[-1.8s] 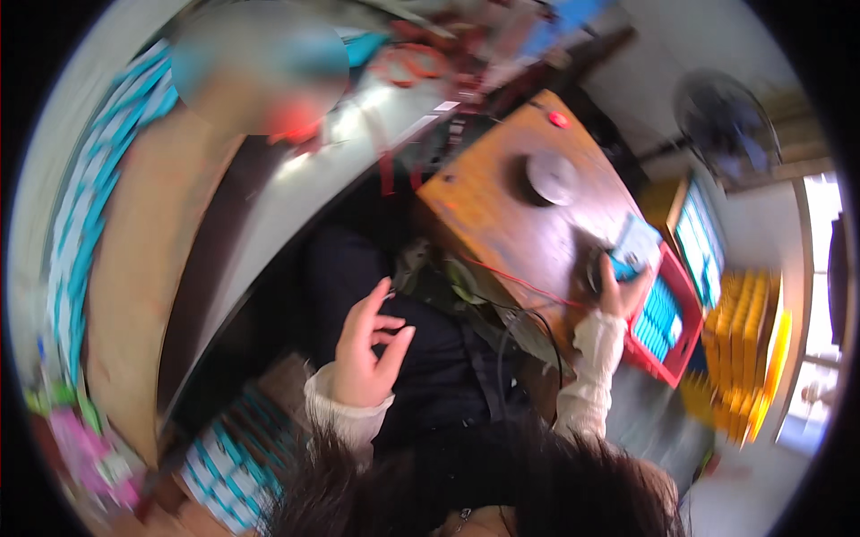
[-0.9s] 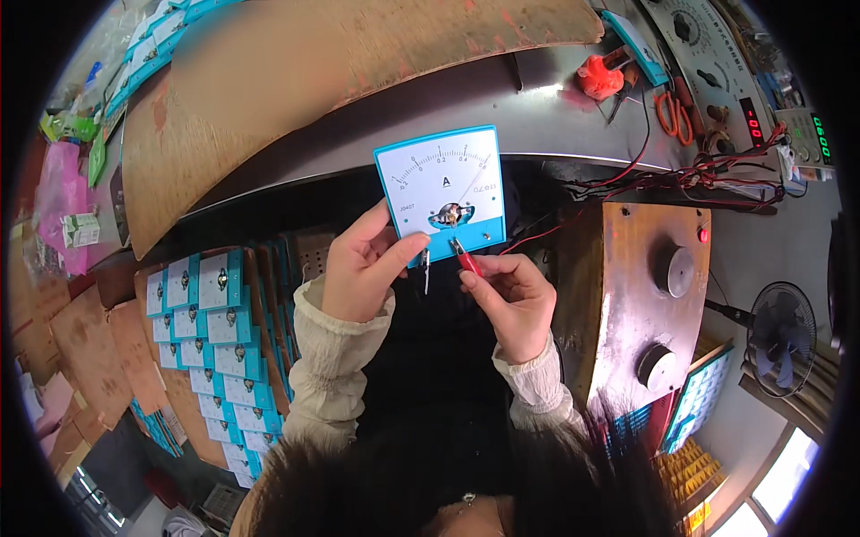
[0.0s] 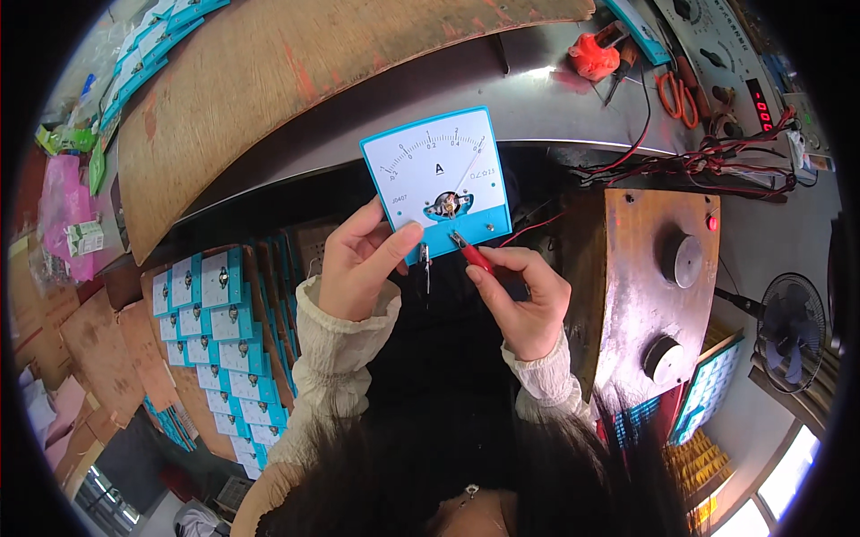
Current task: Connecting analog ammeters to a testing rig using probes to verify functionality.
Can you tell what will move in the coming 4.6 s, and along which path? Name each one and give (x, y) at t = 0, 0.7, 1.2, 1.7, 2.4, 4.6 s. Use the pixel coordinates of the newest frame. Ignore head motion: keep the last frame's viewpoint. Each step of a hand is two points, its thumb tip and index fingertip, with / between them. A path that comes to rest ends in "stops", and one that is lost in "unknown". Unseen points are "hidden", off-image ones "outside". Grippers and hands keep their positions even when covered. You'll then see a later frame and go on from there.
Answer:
teal and white analog ammeter: (438, 184) (581, 233) (680, 361) (597, 246) (426, 187) (424, 195)
red alligator clip lead: (472, 254) hidden hidden hidden (459, 258) (450, 281)
black alligator clip lead: (425, 263) (488, 265) (525, 267) (526, 268) (411, 265) (409, 278)
left hand: (412, 229)/(414, 199) (500, 284)/(517, 236) (515, 270)/(534, 234) (524, 286)/(529, 234) (402, 230)/(399, 188) (398, 241)/(392, 196)
right hand: (475, 272)/(488, 250) (524, 278)/(627, 248) (661, 343)/(679, 383) (544, 275)/(635, 258) (454, 277)/(462, 258) (460, 260)/(495, 204)

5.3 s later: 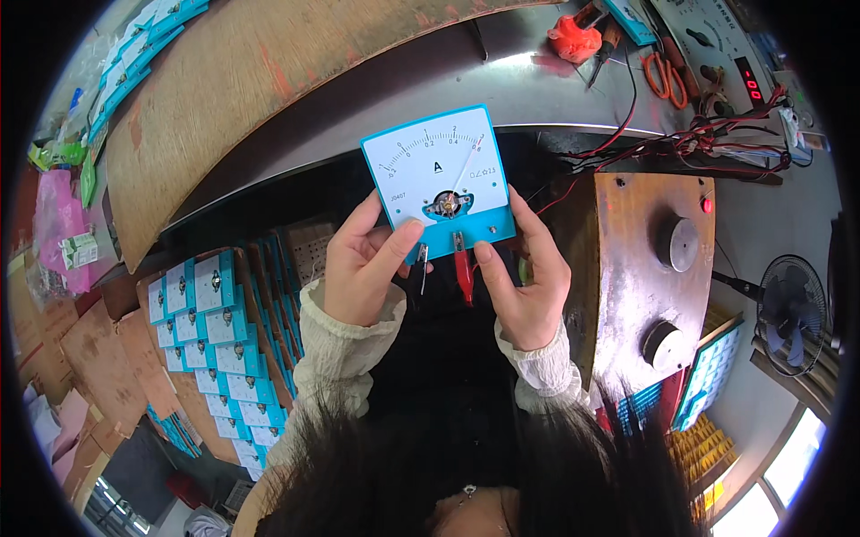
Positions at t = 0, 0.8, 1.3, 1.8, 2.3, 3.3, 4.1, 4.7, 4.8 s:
teal and white analog ammeter: (439, 183) (407, 187) (410, 191) (446, 191) (450, 193) (429, 179) (439, 175) (447, 171) (447, 172)
red alligator clip lead: (464, 271) (436, 272) (437, 276) (466, 280) (469, 283) (453, 266) (461, 263) stops
black alligator clip lead: (422, 264) (395, 273) (397, 274) (425, 276) (429, 277) (410, 266) (418, 262) stops
metal tweezers: (480, 42) (513, 101) (536, 152) (522, 187) (508, 142) (471, 50) stops
orange-stained brush cap: (589, 13) (589, 13) (589, 13) (589, 13) (589, 13) (589, 13) (612, 14) stops
left hand: (416, 224)/(406, 179) (376, 229)/(372, 191) (388, 233)/(382, 189) (419, 236)/(408, 185) (421, 238)/(412, 189) (400, 222)/(396, 180) unknown
right hand: (479, 247)/(512, 193) (475, 27)/(498, 26) (566, 174)/(561, 181) (542, 194)/(548, 219) unknown

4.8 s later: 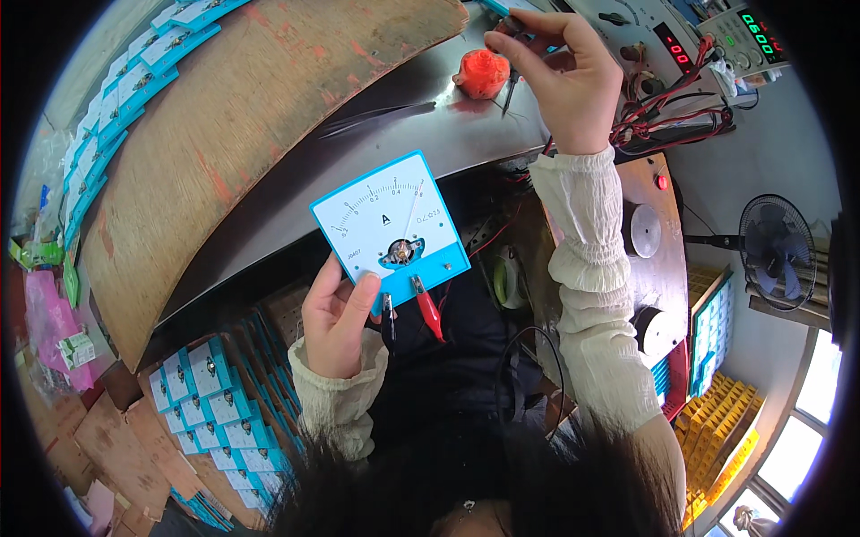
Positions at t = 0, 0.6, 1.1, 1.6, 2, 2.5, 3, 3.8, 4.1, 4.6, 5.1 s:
teal and white analog ammeter: (391, 231) (390, 234) (394, 235) (391, 235) (393, 234) (393, 236) (405, 254) (424, 279) (662, 254) (672, 255) (338, 249)
red alligator clip lead: (429, 310) (430, 317) (433, 318) (431, 318) (433, 318) (433, 319) (431, 331) (428, 348) (624, 249) (630, 249) (404, 313)
black alligator clip lead: (388, 318) (389, 322) (392, 323) (389, 322) (391, 321) (391, 324) (394, 329) (398, 336) (625, 227) (633, 225) (371, 331)
orange-stained brush cap: (505, 32) (472, 139) (465, 148) (456, 158) (463, 155) (465, 156) (542, 44) (479, 44) stops
right hand: (498, 37)/(521, 19) (487, 135)/(494, 104) (468, 147)/(480, 115) (459, 160)/(471, 123) (464, 158)/(479, 121) (469, 156)/(482, 120) (542, 41)/(569, 28) (467, 326)/(472, 307) (640, 268)/(639, 271) (650, 269)/(650, 276) (422, 268)/(411, 247)

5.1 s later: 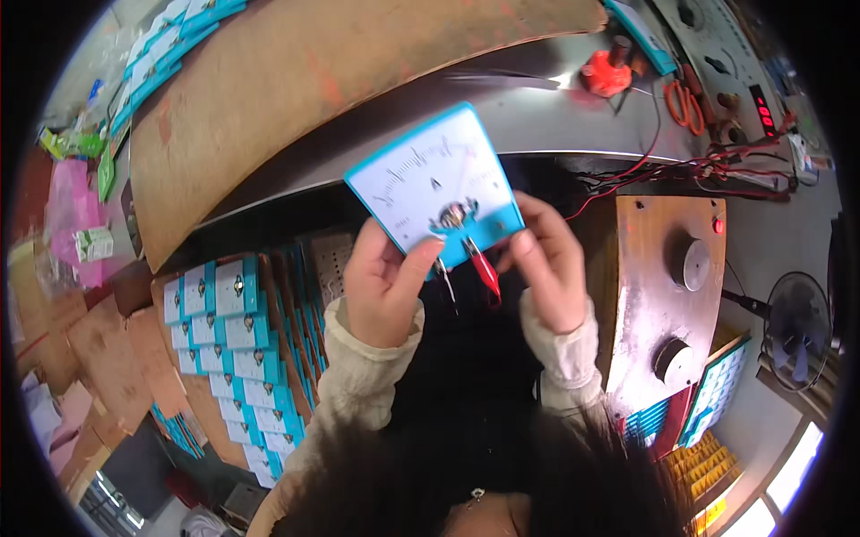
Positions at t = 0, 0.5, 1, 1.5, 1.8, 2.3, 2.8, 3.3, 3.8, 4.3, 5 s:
teal and white analog ammeter: (435, 188) (443, 199) (457, 203) (590, 247) (681, 372) (682, 365) (682, 365) (684, 362) (682, 362) (654, 282) (448, 208)
red alligator clip lead: (484, 270) (486, 269) (498, 276) (626, 360) (657, 381) (657, 372) (657, 373) (658, 372) (658, 374) (617, 350) (487, 276)
black alligator clip lead: (445, 279) (435, 288) (447, 289) (511, 285) (543, 283) (543, 275) (537, 271) (539, 270) (529, 277) (546, 282) (432, 290)
left hand: (436, 247)/(426, 207) (428, 250)/(408, 192) (442, 250)/(421, 199) (524, 299)/(537, 245) (541, 283)/(550, 234) (544, 271)/(550, 230) (536, 269)/(545, 229) (538, 266)/(547, 230) (527, 276)/(541, 246) (544, 305)/(553, 257) (420, 246)/(408, 203)
right hand: (514, 231)/(504, 209) (473, 282)/(488, 266) (487, 287)/(504, 271) (534, 308)/(636, 265) (663, 358)/(681, 392) (662, 351)/(680, 391) (662, 351)/(679, 390) (661, 351)/(681, 388) (661, 354)/(683, 387) (604, 297)/(669, 298) (474, 286)/(483, 275)

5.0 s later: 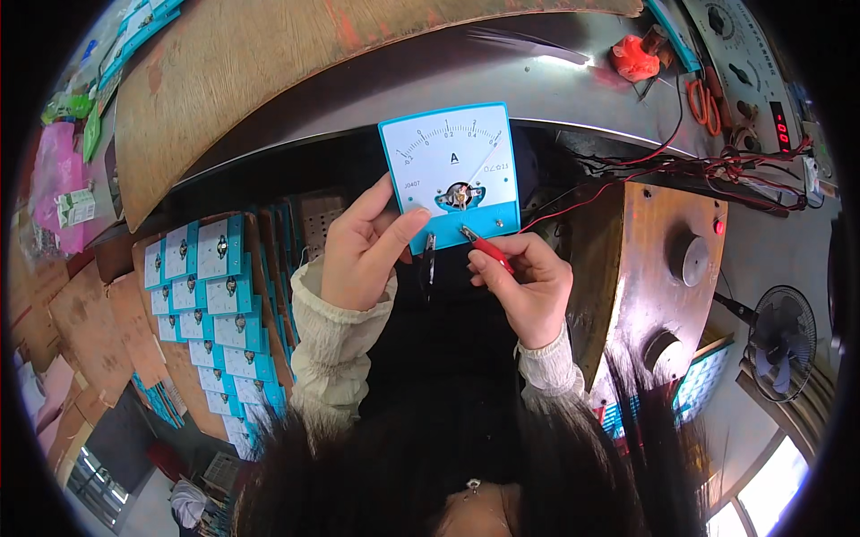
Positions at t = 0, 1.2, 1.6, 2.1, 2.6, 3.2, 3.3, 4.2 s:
teal and white analog ammeter: (451, 175) (475, 174) (481, 172) (513, 180) (690, 362) (534, 190) (474, 171) (439, 166)
red alligator clip lead: (488, 250) (509, 254) (518, 254) (537, 257) (514, 252) (483, 246) (477, 245) (492, 241)
black alligator clip lead: (429, 262) (451, 268) (457, 266) (484, 257) (527, 230) (467, 242) (455, 244) (435, 258)
left hand: (419, 213)/(407, 167) (445, 217)/(430, 163) (453, 216)/(440, 167) (480, 222)/(483, 180) (520, 242)/(531, 196) (503, 241)/(496, 182) (450, 218)/(441, 160) (416, 213)/(405, 163)
right hand: (474, 260)/(483, 248) (497, 263)/(515, 249) (505, 260)/(524, 247) (509, 280)/(611, 223) (671, 350)/(698, 391) (488, 252)/(603, 194) (457, 251)/(557, 177) (487, 252)/(496, 233)

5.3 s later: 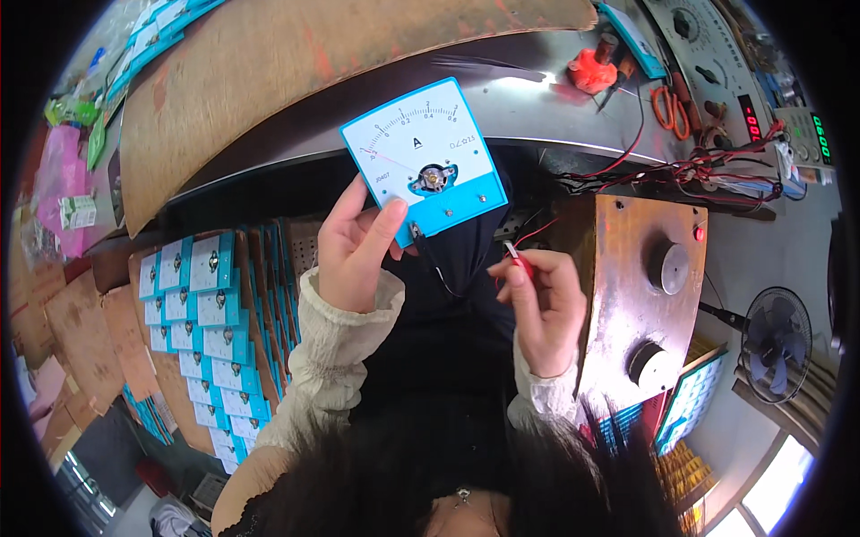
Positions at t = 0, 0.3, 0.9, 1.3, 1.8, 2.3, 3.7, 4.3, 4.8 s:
teal and white analog ammeter: (423, 158) (401, 168) (411, 171) (439, 176) (129, 366) hidden (185, 150) hidden hidden
teal and white analog ammeter: hidden hidden hidden hidden hidden hidden (185, 150) (410, 153) (424, 155)
red alligator clip lead: (520, 263) (477, 262) (459, 269) (456, 271) (523, 241) (523, 230) (561, 246) (457, 266) (505, 242)
left hand: (398, 203)/(390, 164) (380, 212)/(370, 173) (391, 216)/(376, 171) (418, 214)/(407, 165) (149, 378)/(141, 376) (191, 378)/(194, 382) (202, 177)/(191, 169) (393, 202)/(380, 148) (394, 193)/(393, 152)
right hand: (510, 270)/(518, 258) (465, 269)/(478, 253) (447, 278)/(459, 261) (432, 279)/(452, 254) (504, 242)/(514, 230) (507, 232)/(515, 220) (545, 240)/(559, 233) (430, 258)/(443, 246) (487, 247)/(511, 235)

